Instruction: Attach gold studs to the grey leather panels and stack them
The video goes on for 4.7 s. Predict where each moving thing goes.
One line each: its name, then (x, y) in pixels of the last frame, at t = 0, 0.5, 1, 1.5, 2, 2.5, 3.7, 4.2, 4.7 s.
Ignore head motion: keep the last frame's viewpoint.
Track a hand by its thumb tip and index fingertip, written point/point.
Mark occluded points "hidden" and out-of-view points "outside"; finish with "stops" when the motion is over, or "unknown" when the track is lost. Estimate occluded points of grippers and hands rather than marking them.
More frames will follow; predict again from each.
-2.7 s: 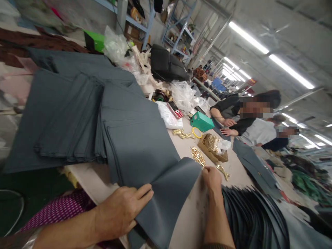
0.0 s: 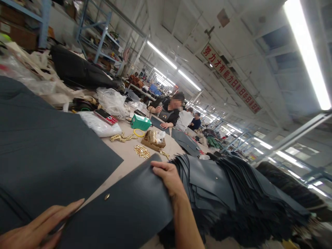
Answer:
grey leather panel: (124, 207) hidden hidden hidden hidden hidden (206, 171) stops
grey leather panel: (57, 166) (57, 166) (57, 166) (57, 166) (63, 200) (50, 219) (103, 198) (101, 200) (99, 203)
gold stud: (107, 197) hidden hidden hidden hidden hidden (207, 168) stops
gold stud: hidden hidden hidden (29, 239) (43, 230) (53, 224) hidden hidden hidden

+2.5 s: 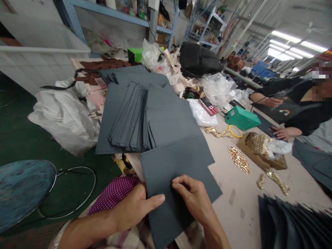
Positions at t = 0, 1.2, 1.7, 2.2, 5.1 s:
grey leather panel: (179, 188) (202, 190) (202, 192) (202, 195) outside
gold stud: (173, 184) hidden hidden hidden (221, 207)
left hand: (166, 195)/(170, 192) (160, 200)/(183, 184) unknown
right hand: (174, 183)/(172, 186) (244, 170)/(241, 169) (240, 166)/(241, 165) (222, 174)/(218, 175) outside/(318, 221)

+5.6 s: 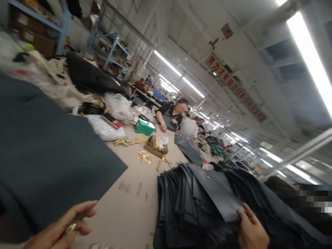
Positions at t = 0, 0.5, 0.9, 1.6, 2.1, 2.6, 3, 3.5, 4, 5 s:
grey leather panel: (218, 194) hidden hidden hidden hidden hidden hidden hidden (191, 172) (191, 172)
grey leather panel: (62, 166) (62, 166) (62, 166) (62, 166) (71, 184) (67, 211) (64, 208) (75, 207) (101, 197) (104, 200)
gold stud: hidden (76, 228) hidden hidden hidden hidden (72, 207) (68, 209) hidden hidden

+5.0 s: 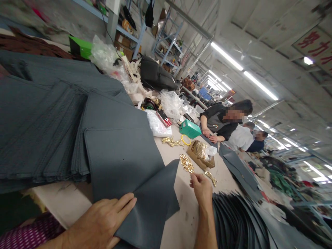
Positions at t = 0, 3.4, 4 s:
grey leather panel: (122, 159) (122, 159) (117, 165)
left hand: (110, 229)/(138, 201) (118, 242)/(139, 201) (71, 220)/(91, 190)
right hand: (193, 174)/(190, 177) outside/(128, 239) (136, 168)/(135, 166)

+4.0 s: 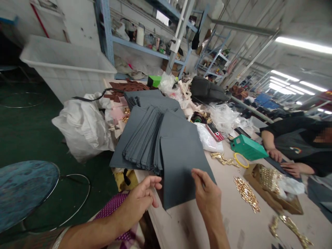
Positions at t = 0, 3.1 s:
grey leather panel: (184, 168) (204, 216)
left hand: (155, 199)/(162, 182) (176, 234)/(188, 212)
right hand: (195, 176)/(191, 174) (217, 210)/(216, 208)

